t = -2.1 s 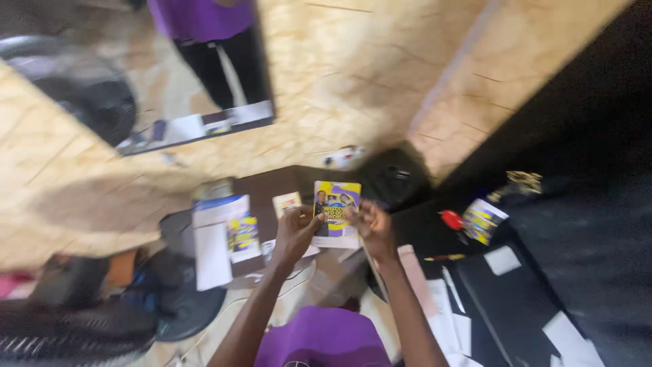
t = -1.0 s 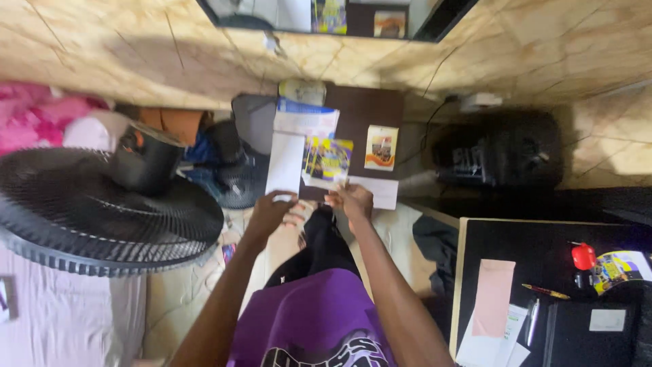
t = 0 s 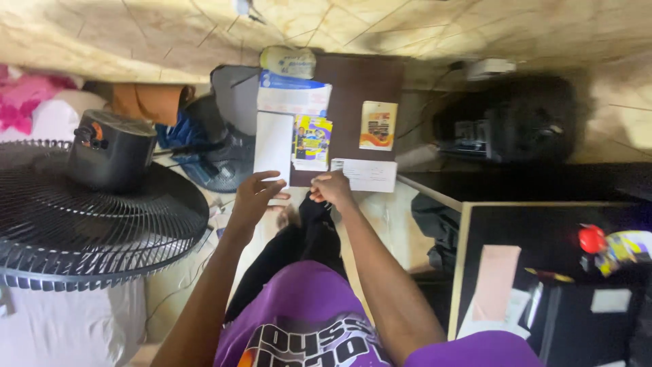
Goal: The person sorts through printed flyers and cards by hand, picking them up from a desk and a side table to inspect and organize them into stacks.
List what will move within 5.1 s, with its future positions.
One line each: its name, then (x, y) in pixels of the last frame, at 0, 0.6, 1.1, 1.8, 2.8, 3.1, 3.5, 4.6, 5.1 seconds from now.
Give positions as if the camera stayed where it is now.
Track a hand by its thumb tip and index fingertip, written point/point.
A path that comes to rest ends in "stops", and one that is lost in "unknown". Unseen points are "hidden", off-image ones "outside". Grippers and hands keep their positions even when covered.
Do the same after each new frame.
yellow and purple flyer: (626, 251) (626, 251) (626, 251) (626, 251) outside (584, 243) (451, 217) (312, 135) (314, 143)
left hand: (281, 185)/(279, 176) (349, 237)/(356, 217) (496, 295)/(513, 307) (548, 285)/(542, 271) outside/(640, 315) (617, 280)/(605, 275) (458, 242)/(455, 234) (265, 191)/(268, 190) (266, 215)/(268, 213)
right hand: (314, 180)/(312, 183) (394, 245)/(389, 236) (525, 322)/(517, 310) (587, 272)/(588, 271) outside (626, 308)/(607, 286) (490, 262)/(493, 248) (326, 142)/(327, 141) (321, 168)/(325, 164)

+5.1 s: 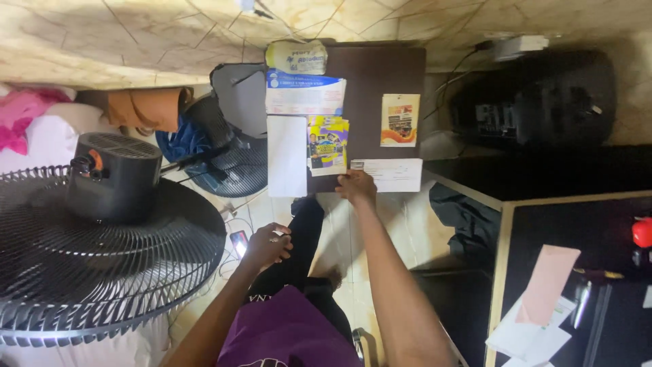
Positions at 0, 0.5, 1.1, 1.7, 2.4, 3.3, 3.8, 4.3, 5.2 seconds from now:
yellow and purple flyer with white back: outside outside outside outside outside outside outside outside (489, 344)
left hand: (287, 237)/(288, 232) (389, 248)/(389, 241) outside outside outside outside outside outside outside
right hand: (340, 178)/(344, 173) (418, 262)/(416, 254) outside outside outside outside outside outside outside

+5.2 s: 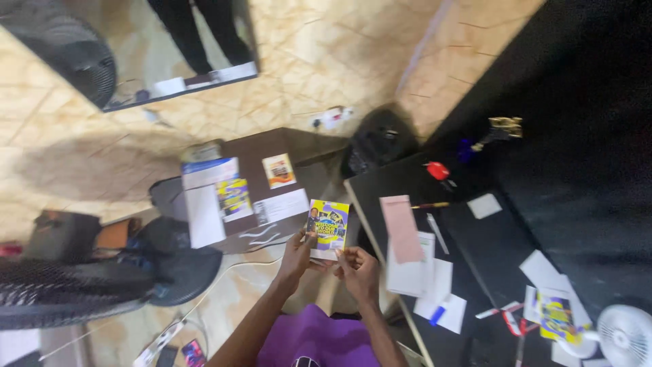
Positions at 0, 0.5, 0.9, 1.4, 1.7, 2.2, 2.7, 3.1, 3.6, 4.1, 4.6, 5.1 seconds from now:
yellow and purple flyer with white back: (327, 229) (240, 221) (228, 202) (233, 196) stops
left hand: (315, 233)/(319, 234) (217, 237)/(219, 229) (191, 211)/(191, 205) (203, 204)/(203, 203) (203, 212)/(202, 212) (181, 198)/(185, 196) (152, 259)/(159, 250) (174, 305)/(182, 290) (241, 314)/(247, 301) (380, 336)/(379, 324) (464, 356)/(461, 349) (498, 340)/(491, 333)
right hand: (337, 251)/(338, 254) (247, 230)/(253, 231) (236, 202)/(239, 204) (241, 192)/(242, 193) (240, 194)/(242, 197) (223, 197)/(225, 202) (193, 249)/(194, 251) (210, 291)/(211, 290) (272, 319)/(270, 316) (402, 347)/(394, 344) outside (521, 355)/(513, 348)

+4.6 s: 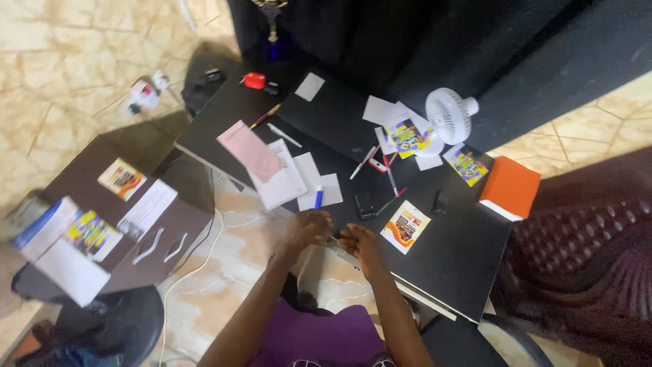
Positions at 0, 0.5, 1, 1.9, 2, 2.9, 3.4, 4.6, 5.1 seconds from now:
yellow and purple flyer: (405, 138) (405, 138) (405, 138) (335, 143) (317, 142) (104, 241) (80, 231) (93, 235) (93, 235)
left hand: (324, 220)/(326, 217) (342, 190)/(341, 189) (352, 164)/(352, 163) (331, 137)/(317, 111) (313, 138)/(300, 110) (48, 268)/(54, 263) (12, 300)/(16, 291) (11, 331)/(21, 325) (32, 312)/(46, 299)
right hand: (354, 228)/(348, 227) (372, 188)/(368, 187) (407, 147)/(404, 148) (359, 126)/(358, 121) (337, 120)/(335, 113) (114, 248)/(125, 246) (77, 236)/(82, 240) (92, 249)/(100, 249) (129, 264)/(134, 273)

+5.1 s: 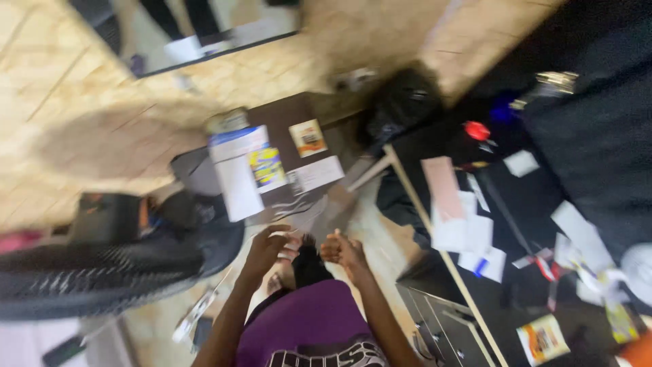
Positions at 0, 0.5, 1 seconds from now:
left hand: (285, 236)/(288, 228) (459, 244)/(456, 234) (561, 312)/(561, 305)
right hand: (337, 233)/(328, 240) (480, 257)/(460, 254) (592, 309)/(577, 304)

